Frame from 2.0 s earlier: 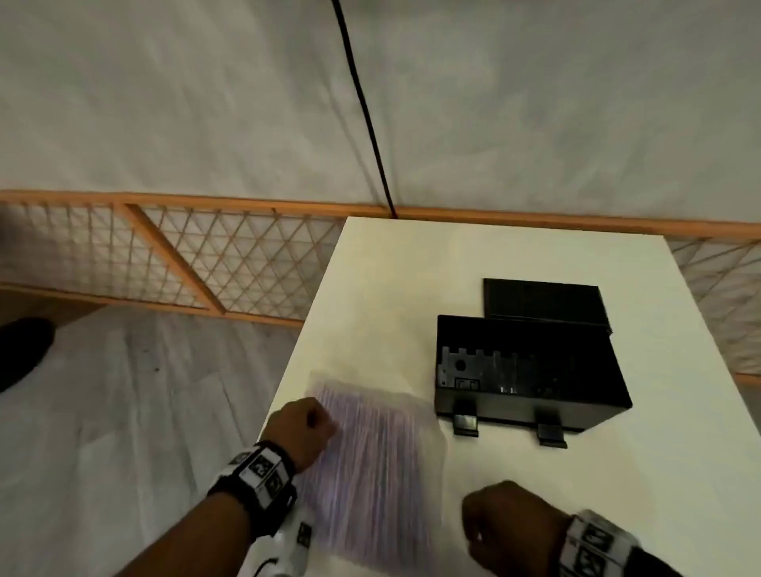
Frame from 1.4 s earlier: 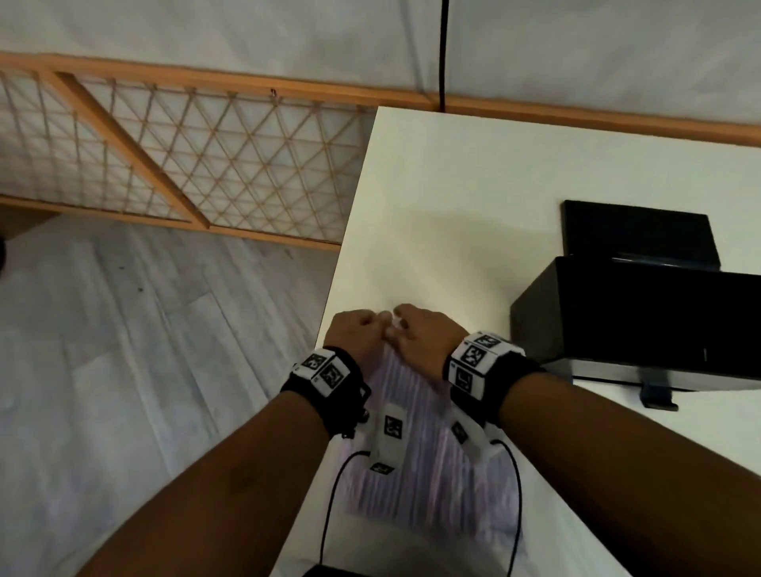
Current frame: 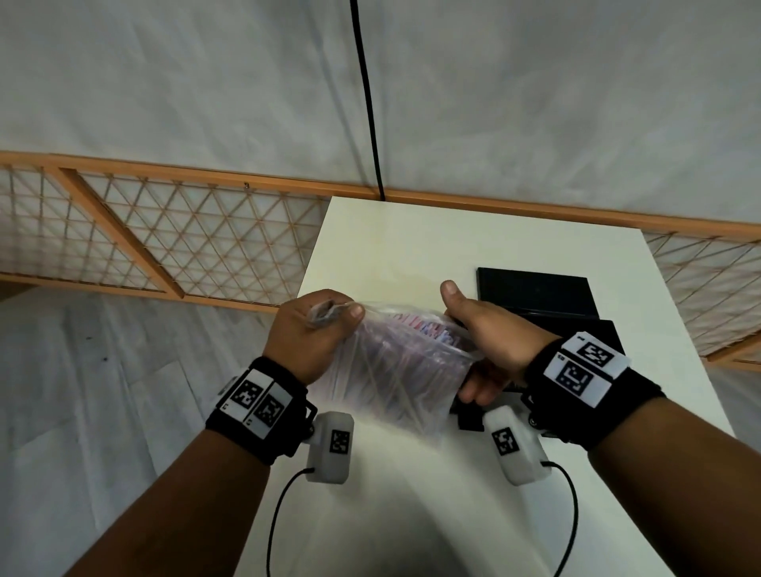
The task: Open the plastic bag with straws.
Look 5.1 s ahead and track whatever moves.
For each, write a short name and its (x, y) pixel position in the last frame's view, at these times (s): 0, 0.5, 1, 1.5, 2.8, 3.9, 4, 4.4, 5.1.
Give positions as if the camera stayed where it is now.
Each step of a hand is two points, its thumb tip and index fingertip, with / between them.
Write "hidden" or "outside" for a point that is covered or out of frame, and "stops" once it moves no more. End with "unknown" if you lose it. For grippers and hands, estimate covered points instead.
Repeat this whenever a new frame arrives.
clear plastic bag: (395, 366) (394, 289) (422, 271) (503, 259) (514, 304) (526, 325) (532, 319) (547, 307) (532, 302)
bunch of pink and blue striped straws: (395, 369) (395, 287) (416, 274) (501, 255) (507, 319) (516, 340) (522, 335) (522, 325) (509, 322)
left hand: (360, 305)/(357, 323) (349, 264)/(351, 266) (341, 230)/(402, 245) (516, 276)/(505, 280) (512, 357)/(508, 304) (485, 244)/(477, 258) (473, 231)/(472, 248) (459, 251)/(476, 261) (441, 234)/(453, 245)
right hand: (443, 284)/(430, 342) (424, 258)/(404, 280) (458, 233)/(438, 244) (515, 244)/(553, 233) (530, 357)/(539, 297) (568, 275)/(566, 274) (579, 261)/(579, 268) (659, 228)/(649, 243) (580, 353)/(585, 307)

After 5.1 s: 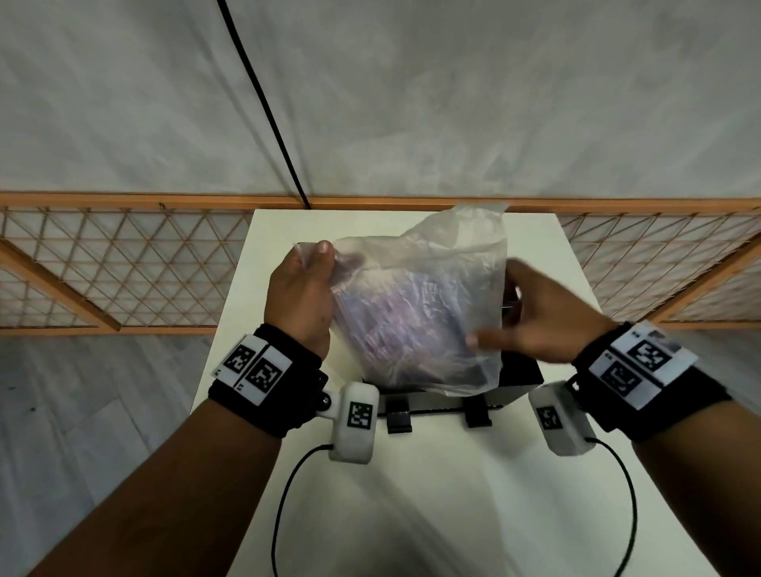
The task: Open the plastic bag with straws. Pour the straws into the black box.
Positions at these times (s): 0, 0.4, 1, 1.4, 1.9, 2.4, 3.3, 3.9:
clear plastic bag: (422, 303) (420, 301) (424, 281) (415, 246) (424, 180) (431, 138) (342, 224) (292, 352)
left hand: (324, 246)/(343, 255) (322, 247)/(343, 253) (327, 209)/(339, 229) (346, 257)/(352, 240) (333, 235)/(342, 239) (445, 266)/(406, 170) (347, 214)/(344, 205) (287, 334)/(271, 356)
right hand: (471, 348)/(476, 301) (485, 344)/(498, 345) (453, 224)/(447, 234) (467, 181)/(445, 199) (510, 112)/(478, 145) (473, 98)/(467, 147) (375, 231)/(370, 204) (482, 397)/(482, 385)

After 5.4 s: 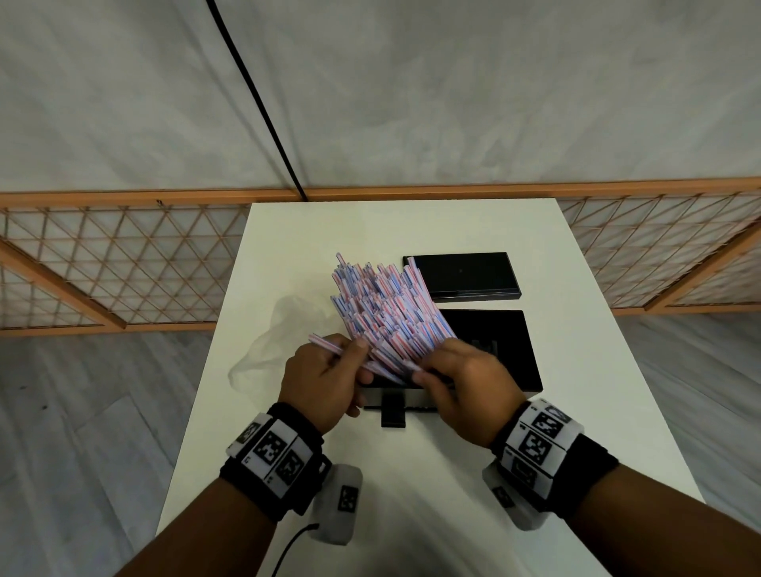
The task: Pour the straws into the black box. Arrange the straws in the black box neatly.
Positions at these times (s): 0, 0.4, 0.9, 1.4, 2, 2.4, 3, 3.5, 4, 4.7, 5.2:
left hand: (362, 341)/(366, 370) (394, 346)/(391, 373) (418, 351)/(415, 372) (424, 348)/(399, 362) (386, 328)/(373, 375) (396, 348)/(382, 382) (392, 338)/(393, 364) (378, 325)/(392, 351) (374, 336)/(355, 361) (384, 337)/(372, 359) (363, 325)/(377, 360)
right hand: (422, 370)/(425, 377) (450, 310)/(455, 311) (433, 374)/(444, 369) (445, 359)/(447, 348) (434, 393)/(431, 384) (410, 388)/(431, 395) (412, 379)/(426, 391) (408, 375)/(417, 380) (429, 383)/(442, 390) (403, 384)/(423, 389) (395, 378)/(407, 384)

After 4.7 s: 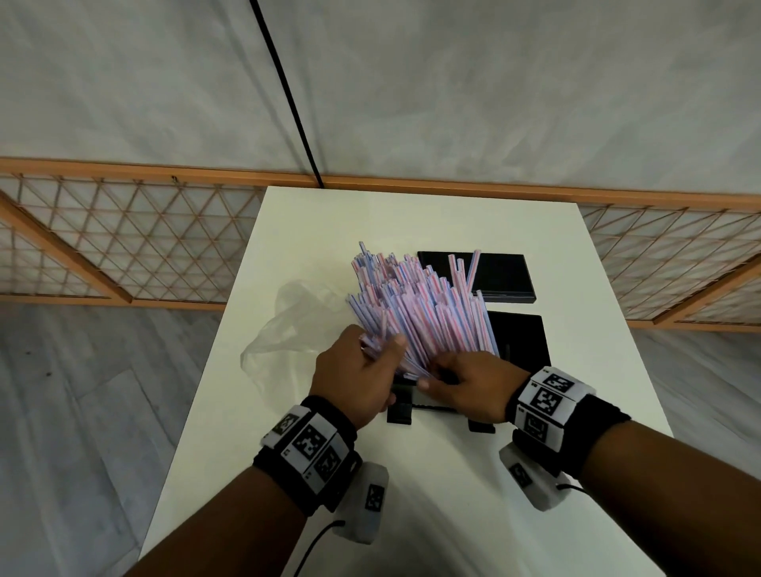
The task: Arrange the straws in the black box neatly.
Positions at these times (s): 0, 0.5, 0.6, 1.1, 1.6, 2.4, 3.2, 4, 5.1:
bunch of pink and blue striped straws: (420, 316) (420, 314) (422, 314) (421, 314) (424, 313) (424, 317) (411, 316) (403, 315) (410, 319)
left hand: (400, 332)/(385, 353) (379, 319)/(390, 355) (382, 321)/(390, 355) (400, 340)/(396, 359) (391, 324)/(384, 357) (403, 342)/(374, 358) (388, 329)/(375, 358) (382, 324)/(369, 345) (376, 328)/(381, 356)
right hand: (415, 381)/(434, 388) (407, 375)/(418, 382) (407, 378)/(417, 382) (408, 388)/(423, 389) (405, 386)/(415, 388) (457, 373)/(493, 379) (457, 354)/(466, 341) (429, 374)/(440, 338) (443, 380)/(458, 384)

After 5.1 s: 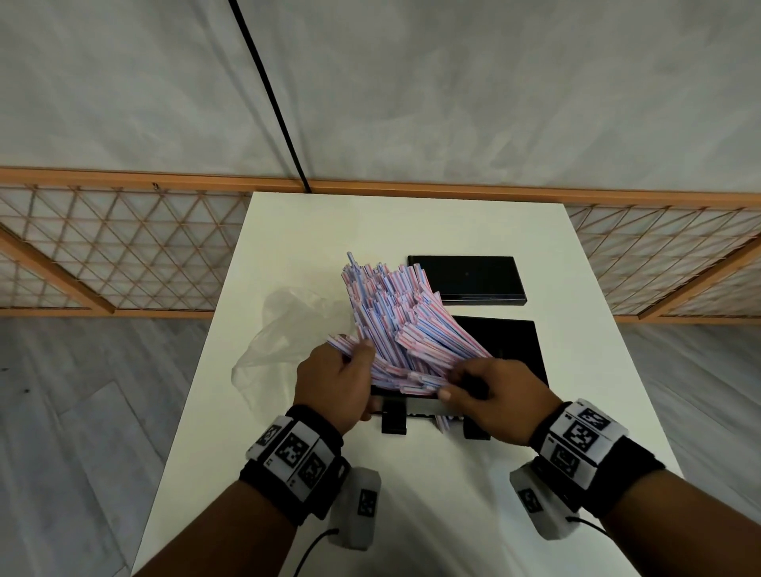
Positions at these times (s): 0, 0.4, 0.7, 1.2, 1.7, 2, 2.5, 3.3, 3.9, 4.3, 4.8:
left hand: (370, 339)/(375, 368) (380, 342)/(391, 371) (381, 341)/(394, 367) (385, 334)/(356, 343) (403, 331)/(375, 311) (406, 340)/(374, 309) (407, 343)/(370, 314) (390, 347)/(371, 325) (389, 348)/(367, 327) (400, 344)/(365, 323) (401, 343)/(366, 321)
right hand: (439, 390)/(454, 393) (420, 394)/(438, 395) (411, 393)/(410, 381) (406, 390)/(439, 403) (411, 404)/(442, 399) (407, 401)/(436, 399) (399, 396)/(398, 381) (434, 398)/(454, 393) (409, 408)/(435, 409) (406, 409)/(405, 389) (394, 396)/(406, 383)

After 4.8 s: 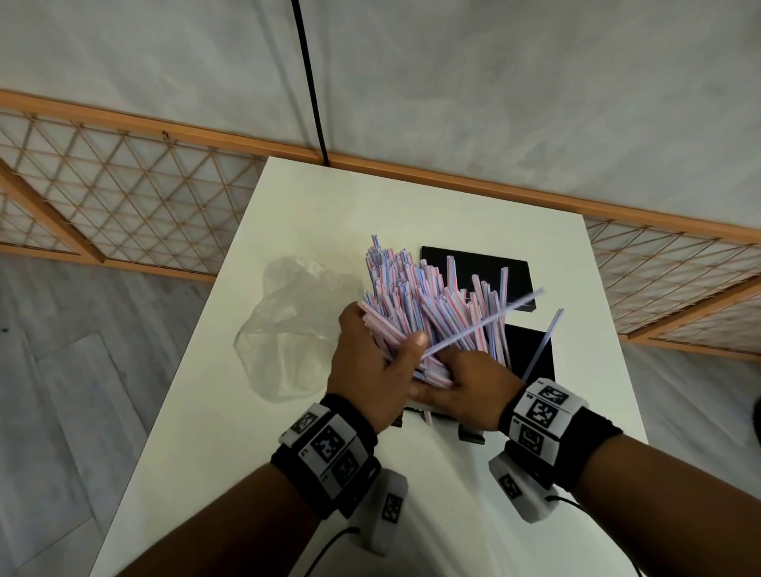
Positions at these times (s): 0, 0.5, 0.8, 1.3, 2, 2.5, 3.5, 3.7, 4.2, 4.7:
bunch of pink and blue striped straws: (430, 315) (428, 320) (428, 320) (430, 325) (439, 330) (431, 326) (429, 315) (430, 314) (430, 323) (434, 323)
left hand: (419, 336)/(385, 309) (416, 344)/(381, 307) (410, 326)/(384, 302) (406, 320)/(386, 304) (417, 338)/(391, 308) (403, 335)/(381, 350) (410, 323)/(392, 339) (402, 316)/(396, 341) (413, 333)/(379, 344) (408, 333)/(376, 348)
right hand: (404, 390)/(414, 378) (469, 376)/(463, 355) (473, 357)/(472, 352) (499, 342)/(508, 356) (543, 305)/(541, 309) (464, 381)/(491, 389) (405, 391)/(405, 372) (407, 385)/(406, 371) (449, 396)/(463, 379) (435, 410)/(456, 391)

